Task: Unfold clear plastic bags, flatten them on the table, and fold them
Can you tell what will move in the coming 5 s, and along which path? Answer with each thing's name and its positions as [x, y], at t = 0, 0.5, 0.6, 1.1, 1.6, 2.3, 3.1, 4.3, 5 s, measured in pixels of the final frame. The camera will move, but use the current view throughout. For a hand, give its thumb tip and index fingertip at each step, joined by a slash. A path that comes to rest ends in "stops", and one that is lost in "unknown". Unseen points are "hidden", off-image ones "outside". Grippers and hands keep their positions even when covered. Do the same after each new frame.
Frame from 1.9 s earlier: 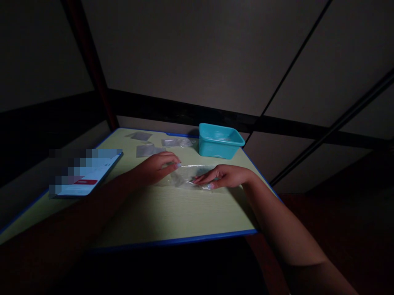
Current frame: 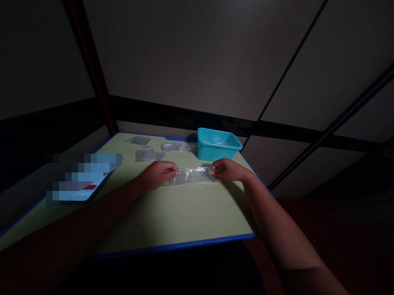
clear plastic bag: [192, 175] [193, 174] [193, 174] [192, 174] [195, 174] [188, 174] [190, 172] [181, 175] [181, 177]
left hand: [177, 172]/[177, 176] [177, 169]/[177, 172] [177, 168]/[178, 171] [180, 170]/[179, 158] [190, 200]/[197, 178] [166, 170]/[161, 169] [165, 165]/[163, 166] [168, 163]/[158, 170] [160, 183]/[156, 182]
right hand: [209, 175]/[214, 177] [210, 169]/[211, 172] [210, 170]/[211, 172] [209, 171]/[211, 173] [208, 170]/[212, 173] [209, 171]/[211, 172] [212, 170]/[213, 171] [196, 189]/[190, 168] [204, 200]/[193, 169]

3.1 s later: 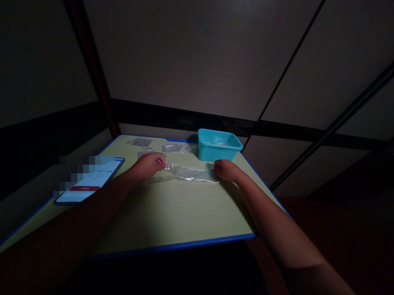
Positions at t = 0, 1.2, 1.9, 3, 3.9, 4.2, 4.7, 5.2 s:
clear plastic bag: [191, 173] [183, 176] [183, 178] [184, 178] [182, 179] stops
left hand: [167, 166]/[164, 167] [169, 164]/[159, 171] [162, 184]/[158, 183] [171, 169]/[164, 171] [172, 171]/[172, 171] [169, 171]/[171, 173] [171, 173]/[171, 173] [169, 172]/[169, 175]
right hand: [213, 170]/[214, 171] [197, 189]/[192, 168] [205, 200]/[194, 170] [208, 204]/[195, 170] [192, 176]/[190, 174] [192, 176]/[191, 174] stops

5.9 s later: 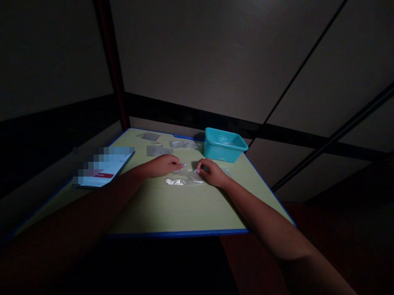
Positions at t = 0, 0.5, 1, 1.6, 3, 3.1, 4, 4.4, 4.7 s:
left hand: [184, 166]/[178, 171] [186, 168]/[186, 165] [186, 166]/[187, 168] [186, 167]/[183, 170] [183, 171]/[180, 174] [183, 170]/[180, 174] [180, 170]/[178, 172] [181, 168]/[177, 171] [180, 167]/[173, 171]
right hand: [199, 170]/[198, 171] [196, 171]/[198, 172] [195, 172]/[196, 173] [196, 172]/[196, 173] [197, 170]/[197, 172] [197, 170]/[197, 172] [197, 170]/[197, 170] [203, 166]/[205, 169] [210, 168]/[213, 171]

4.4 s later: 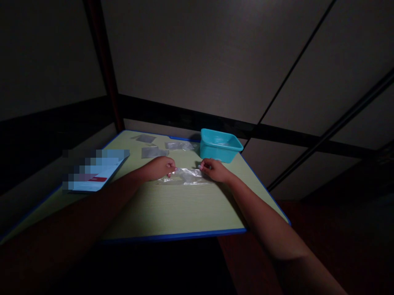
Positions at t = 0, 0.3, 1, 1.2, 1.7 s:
right hand: [199, 167]/[201, 170] [206, 168]/[209, 172] [215, 170]/[215, 171] [214, 170]/[215, 170] [193, 178]/[188, 164]

